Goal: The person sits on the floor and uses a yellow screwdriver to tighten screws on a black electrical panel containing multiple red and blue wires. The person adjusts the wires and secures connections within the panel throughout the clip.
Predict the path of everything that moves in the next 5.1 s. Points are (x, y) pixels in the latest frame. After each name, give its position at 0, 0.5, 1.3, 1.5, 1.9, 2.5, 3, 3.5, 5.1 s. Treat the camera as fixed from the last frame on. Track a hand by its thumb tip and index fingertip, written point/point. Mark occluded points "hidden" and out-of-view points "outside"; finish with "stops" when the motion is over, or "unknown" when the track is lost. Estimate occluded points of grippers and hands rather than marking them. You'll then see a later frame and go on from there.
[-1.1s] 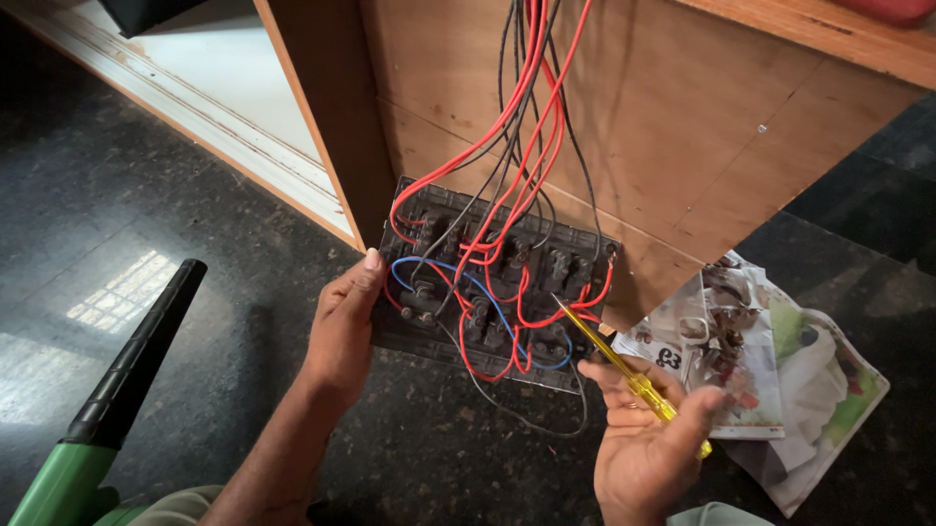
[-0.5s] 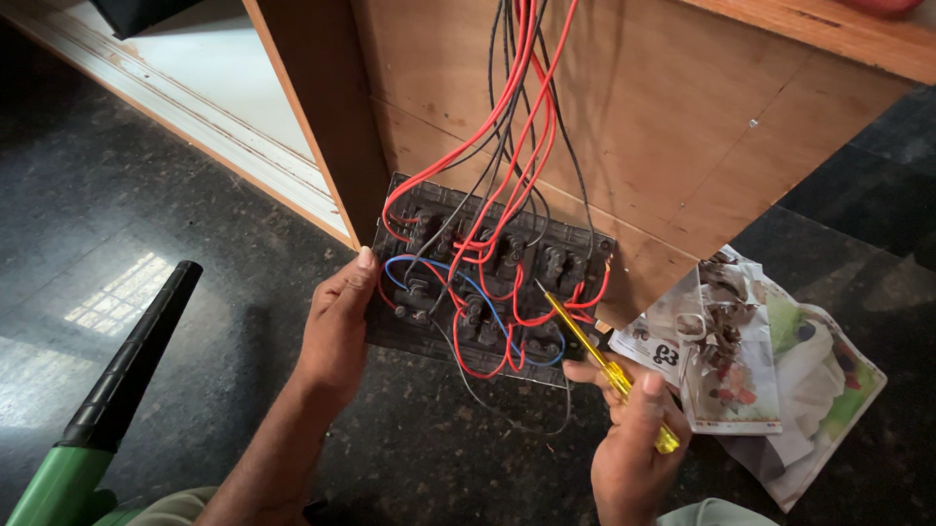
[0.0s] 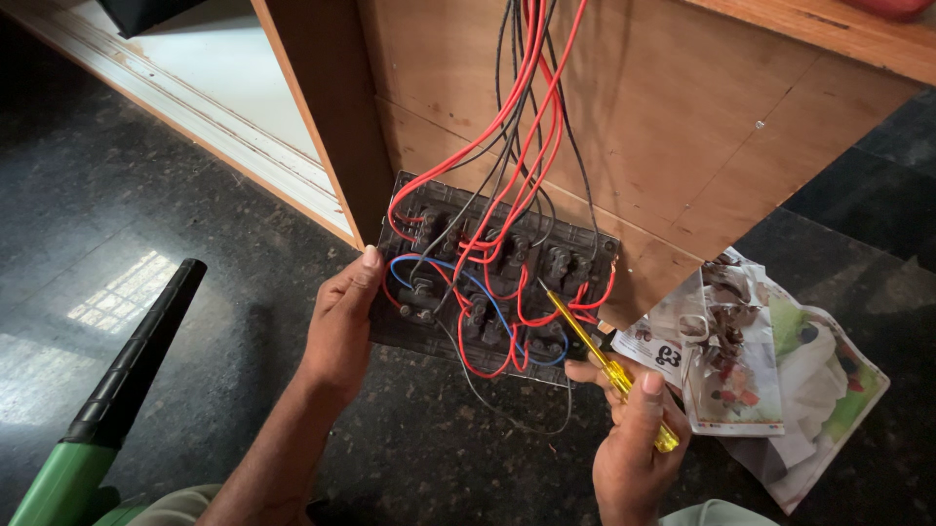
yellow screwdriver: (611, 370) (613, 368) (612, 368) (612, 368) (612, 369) (609, 366) (597, 381) (633, 334) outside
black electrical panel with wires: (491, 283) (493, 283) (494, 282) (494, 282) (493, 282) (489, 283) (486, 336) (503, 305) (469, 288)
left hand: (370, 251)/(419, 264) (370, 253)/(419, 264) (370, 252)/(420, 263) (369, 252)/(419, 265) (370, 252)/(417, 268) (369, 252)/(412, 277) (376, 313)/(397, 340) (397, 286)/(430, 282) (428, 280)/(448, 281)
right hand: (659, 377)/(603, 358) (661, 378)/(604, 358) (658, 379)/(604, 359) (659, 378)/(603, 356) (655, 380)/(601, 360) (653, 379)/(606, 358) (669, 336)/(659, 310) (679, 348)/(673, 311) outside

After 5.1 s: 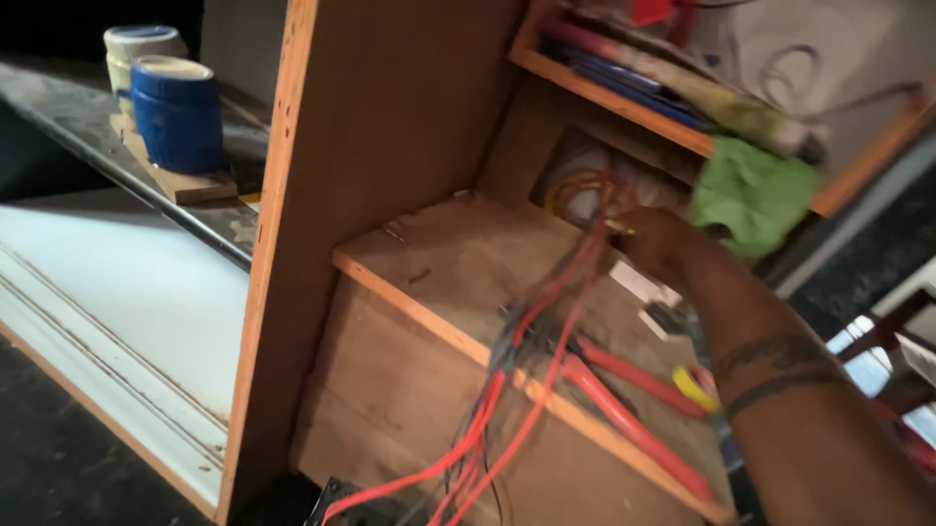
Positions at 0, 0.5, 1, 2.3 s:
yellow screwdriver: (620, 228) hidden hidden outside
black electrical panel with wires: (373, 510) hidden hidden outside
yellow and orange wire bundle: (582, 196) (583, 202) (576, 226) outside
right hand: (631, 249)/(617, 244) (622, 255)/(620, 258) (611, 242)/(620, 244) outside

